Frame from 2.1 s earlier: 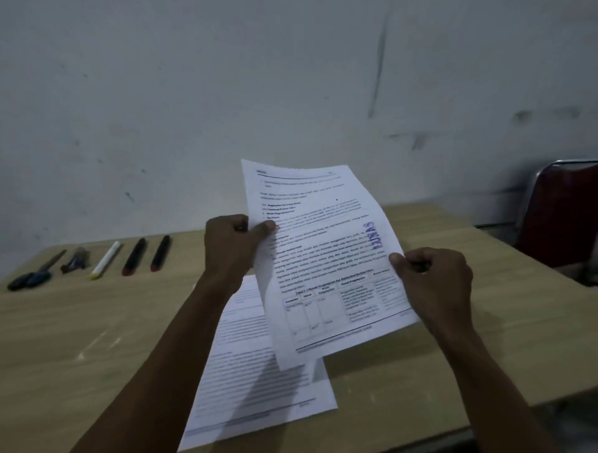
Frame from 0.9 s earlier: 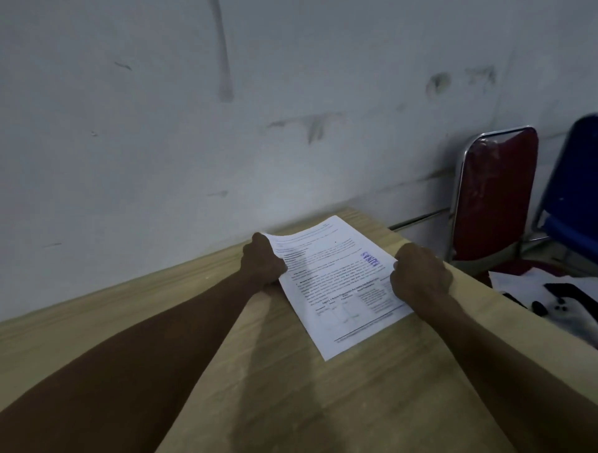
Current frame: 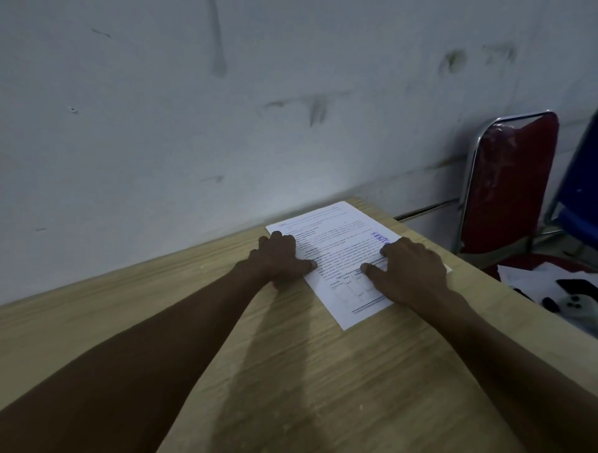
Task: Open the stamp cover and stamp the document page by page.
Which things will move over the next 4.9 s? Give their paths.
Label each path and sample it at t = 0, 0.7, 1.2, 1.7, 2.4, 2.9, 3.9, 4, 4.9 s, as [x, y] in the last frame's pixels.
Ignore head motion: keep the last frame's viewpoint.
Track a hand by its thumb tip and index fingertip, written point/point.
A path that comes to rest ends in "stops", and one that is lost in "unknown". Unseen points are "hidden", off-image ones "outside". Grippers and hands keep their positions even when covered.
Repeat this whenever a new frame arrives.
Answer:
left hand: [317, 263]/[291, 249] [306, 244]/[287, 231] [96, 328]/[105, 292] outside outside outside outside outside outside
right hand: [361, 262]/[383, 251] [349, 265]/[367, 246] [132, 413]/[173, 362] outside outside outside outside outside outside

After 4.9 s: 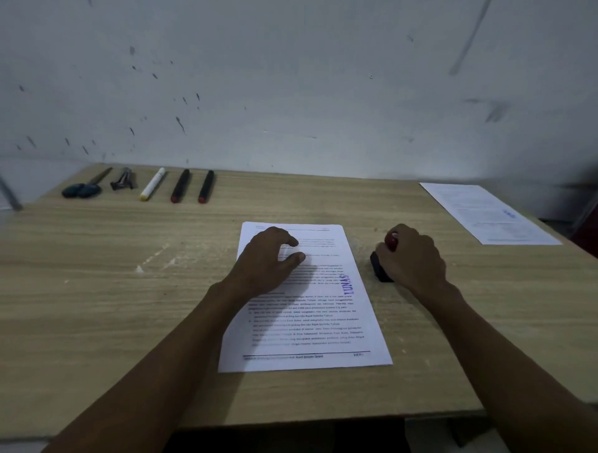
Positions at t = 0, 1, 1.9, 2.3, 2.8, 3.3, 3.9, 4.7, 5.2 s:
printed page with dense text: [300, 290] [300, 290] [302, 289] [301, 290] [280, 278] [287, 208] [432, 213] [475, 219] [482, 219]
left hand: [302, 254]/[295, 243] [298, 270]/[288, 261] [266, 272]/[235, 256] [257, 262]/[244, 257] [231, 237]/[229, 239] [222, 186]/[220, 188] [392, 173]/[392, 179] [440, 196]/[431, 194] [450, 205]/[435, 196]
right hand: [382, 245]/[388, 240] [374, 250]/[384, 231] [341, 299]/[364, 290] [349, 295]/[368, 290] [350, 287]/[369, 280] [367, 256]/[361, 259] [499, 236]/[497, 239] [536, 225]/[541, 227] [529, 221]/[547, 223]

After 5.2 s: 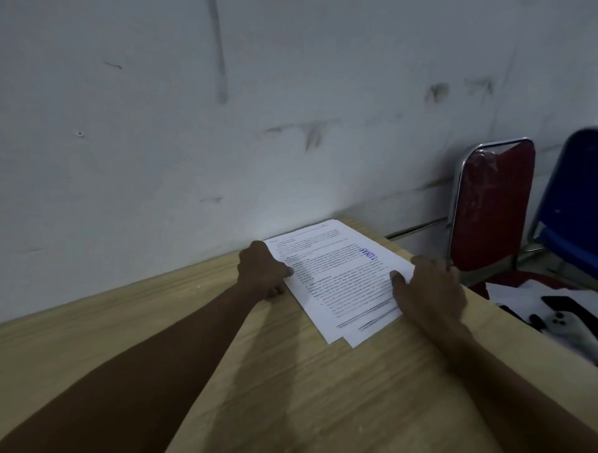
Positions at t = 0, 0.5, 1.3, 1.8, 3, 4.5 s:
left hand: [297, 274]/[277, 266] [308, 282]/[285, 262] [302, 267]/[283, 263] [79, 355]/[76, 337] outside outside
right hand: [395, 270]/[416, 261] [391, 271]/[416, 263] [373, 286]/[399, 265] [140, 440]/[179, 411] outside outside

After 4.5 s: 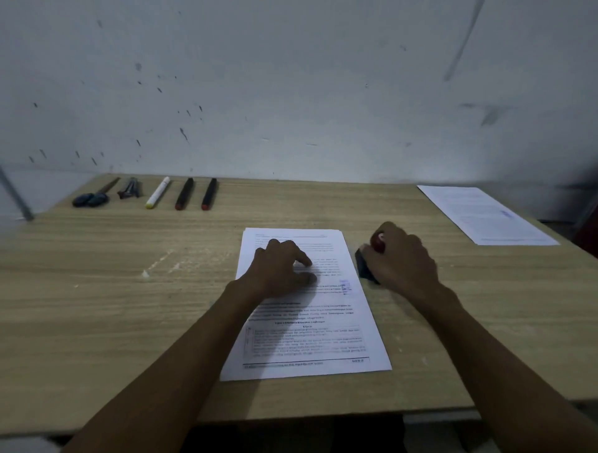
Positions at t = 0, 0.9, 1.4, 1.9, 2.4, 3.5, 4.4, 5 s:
rubber stamp with red handle: [368, 260] [379, 262] [382, 260] stops
printed page with boxed text: [301, 299] [301, 299] [301, 299] [301, 299] [301, 299] [305, 292] [362, 232] [468, 241]
left hand: [318, 275]/[310, 261] [303, 256]/[299, 246] [306, 260]/[301, 248] [306, 260]/[297, 255] [296, 260]/[289, 249] [280, 273]/[247, 243] [307, 189]/[303, 184] [435, 188]/[431, 186]
right hand: [362, 246]/[374, 242] [377, 250]/[378, 232] [376, 250]/[389, 229] [375, 258]/[394, 248] [366, 260]/[403, 244] [360, 279]/[363, 279] [431, 223]/[440, 214] [539, 230]/[534, 219]

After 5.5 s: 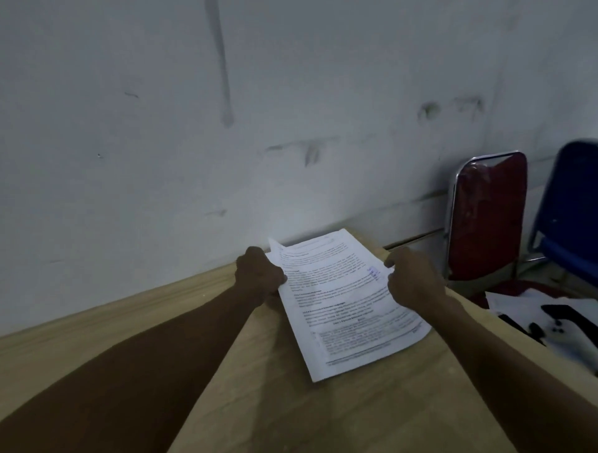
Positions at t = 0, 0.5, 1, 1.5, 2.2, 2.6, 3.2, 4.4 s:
printed page with boxed text: [343, 301] [339, 288] [339, 286] [350, 271] stops
left hand: [290, 278]/[271, 269] [292, 275]/[276, 265] [290, 265]/[274, 266] [228, 277]/[216, 280] outside outside outside outside
right hand: [389, 275]/[389, 266] [382, 263]/[382, 253] [373, 260]/[378, 252] [280, 350]/[270, 328] outside outside outside outside

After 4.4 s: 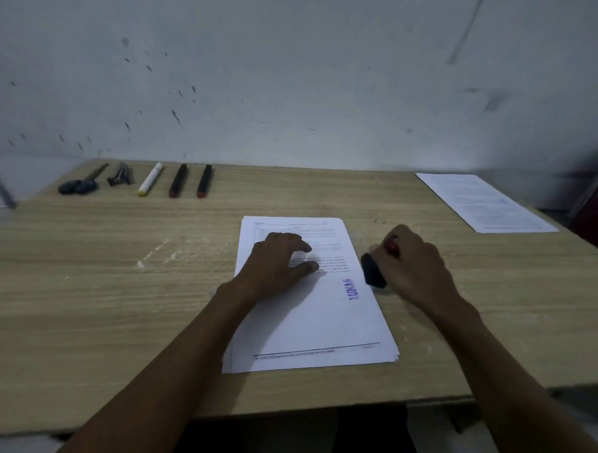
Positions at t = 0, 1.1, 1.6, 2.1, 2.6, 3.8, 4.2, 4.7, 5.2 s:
rubber stamp with red handle: [377, 264] [382, 249] [389, 244] [389, 244] [389, 244] [389, 244] hidden hidden hidden
half-blank printed page: [303, 290] [303, 290] [303, 290] [305, 284] [300, 246] [452, 230] [455, 225] stops
left hand: [318, 264]/[309, 253] [300, 256]/[294, 246] [284, 262]/[268, 239] [282, 269]/[265, 252] [251, 234]/[253, 229] [441, 180]/[438, 184] [443, 185]/[443, 184] [447, 190]/[439, 183] [450, 189]/[444, 188]
right hand: [371, 245]/[383, 250] [379, 238]/[384, 222] [349, 277]/[376, 268] [353, 290]/[364, 293] [367, 264]/[364, 261] [538, 215]/[547, 228] [524, 205]/[532, 211] [518, 205]/[529, 205] [518, 203]/[531, 205]

